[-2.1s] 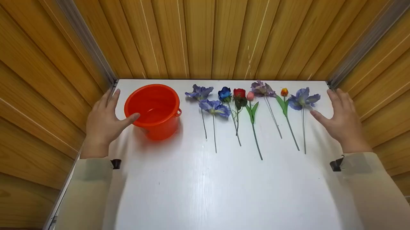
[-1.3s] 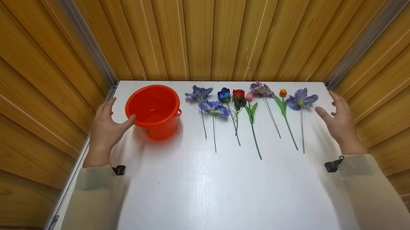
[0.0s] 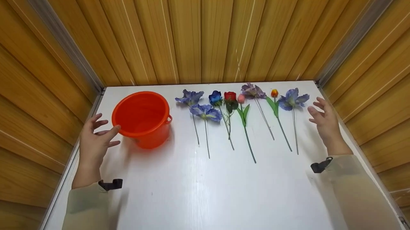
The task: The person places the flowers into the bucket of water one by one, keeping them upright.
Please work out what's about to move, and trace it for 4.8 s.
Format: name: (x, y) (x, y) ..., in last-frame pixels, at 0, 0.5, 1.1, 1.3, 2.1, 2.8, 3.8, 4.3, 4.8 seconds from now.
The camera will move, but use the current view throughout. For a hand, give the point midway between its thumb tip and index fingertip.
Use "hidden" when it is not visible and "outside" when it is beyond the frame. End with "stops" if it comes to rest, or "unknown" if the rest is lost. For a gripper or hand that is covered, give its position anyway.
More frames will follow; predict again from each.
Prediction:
blue-purple iris flower: (293, 104) (293, 104) (293, 104) (293, 104) (293, 104) (293, 104) (294, 104) (300, 98) (307, 89)
left hand: (113, 121) (115, 123) (119, 126) stops
right hand: (316, 103) (316, 105) (311, 107) (310, 108) (302, 113) (299, 120) (298, 124) (303, 121) (306, 115)

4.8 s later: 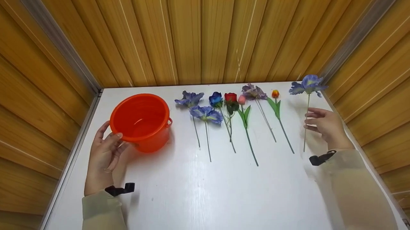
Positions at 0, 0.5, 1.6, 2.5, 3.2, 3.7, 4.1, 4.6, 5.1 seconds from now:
blue-purple iris flower: (309, 91) (309, 78) (274, 56) (222, 57) (183, 54) (152, 38) (132, 33) (124, 50) (125, 67)
right hand: (308, 116) (305, 107) (274, 90) (228, 92) (194, 92) (165, 81) (147, 78) (138, 90) (136, 102)

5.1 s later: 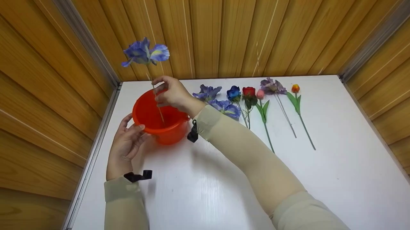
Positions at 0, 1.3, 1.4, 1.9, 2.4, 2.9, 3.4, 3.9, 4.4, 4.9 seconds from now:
blue-purple iris flower: (147, 59) (140, 85) stops
right hand: (157, 95) (162, 113) (161, 112) (166, 99) (187, 84) (212, 84) (233, 93) (254, 98) (273, 102) (291, 104)

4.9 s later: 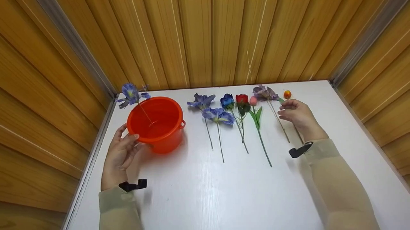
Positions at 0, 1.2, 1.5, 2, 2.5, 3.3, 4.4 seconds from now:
orange-yellow tulip: (288, 97) (288, 97) (288, 97) (293, 115) (297, 113) (302, 103) (304, 94)
right hand: (283, 110) (300, 126) (299, 127) (300, 127) (303, 125) (306, 116) (304, 105)

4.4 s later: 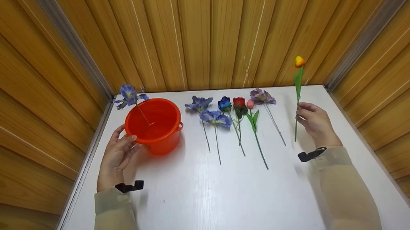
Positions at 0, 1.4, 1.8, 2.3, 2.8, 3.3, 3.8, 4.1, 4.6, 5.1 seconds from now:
orange-yellow tulip: (299, 93) (265, 86) (248, 84) (218, 78) (196, 72) (175, 64) (161, 72) (149, 81) (139, 93) (140, 99)
right hand: (300, 109) (268, 104) (251, 103) (223, 100) (203, 94) (182, 89) (168, 96) (160, 103) (151, 115) (154, 120)

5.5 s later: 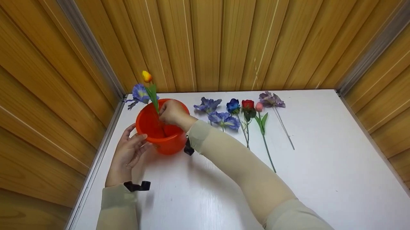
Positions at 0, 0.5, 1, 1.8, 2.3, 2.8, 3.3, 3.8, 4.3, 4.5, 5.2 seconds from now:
right hand: (165, 121) (168, 115) (179, 103) (230, 95) (252, 104) (274, 114) (289, 118) (291, 120) (286, 122) stops

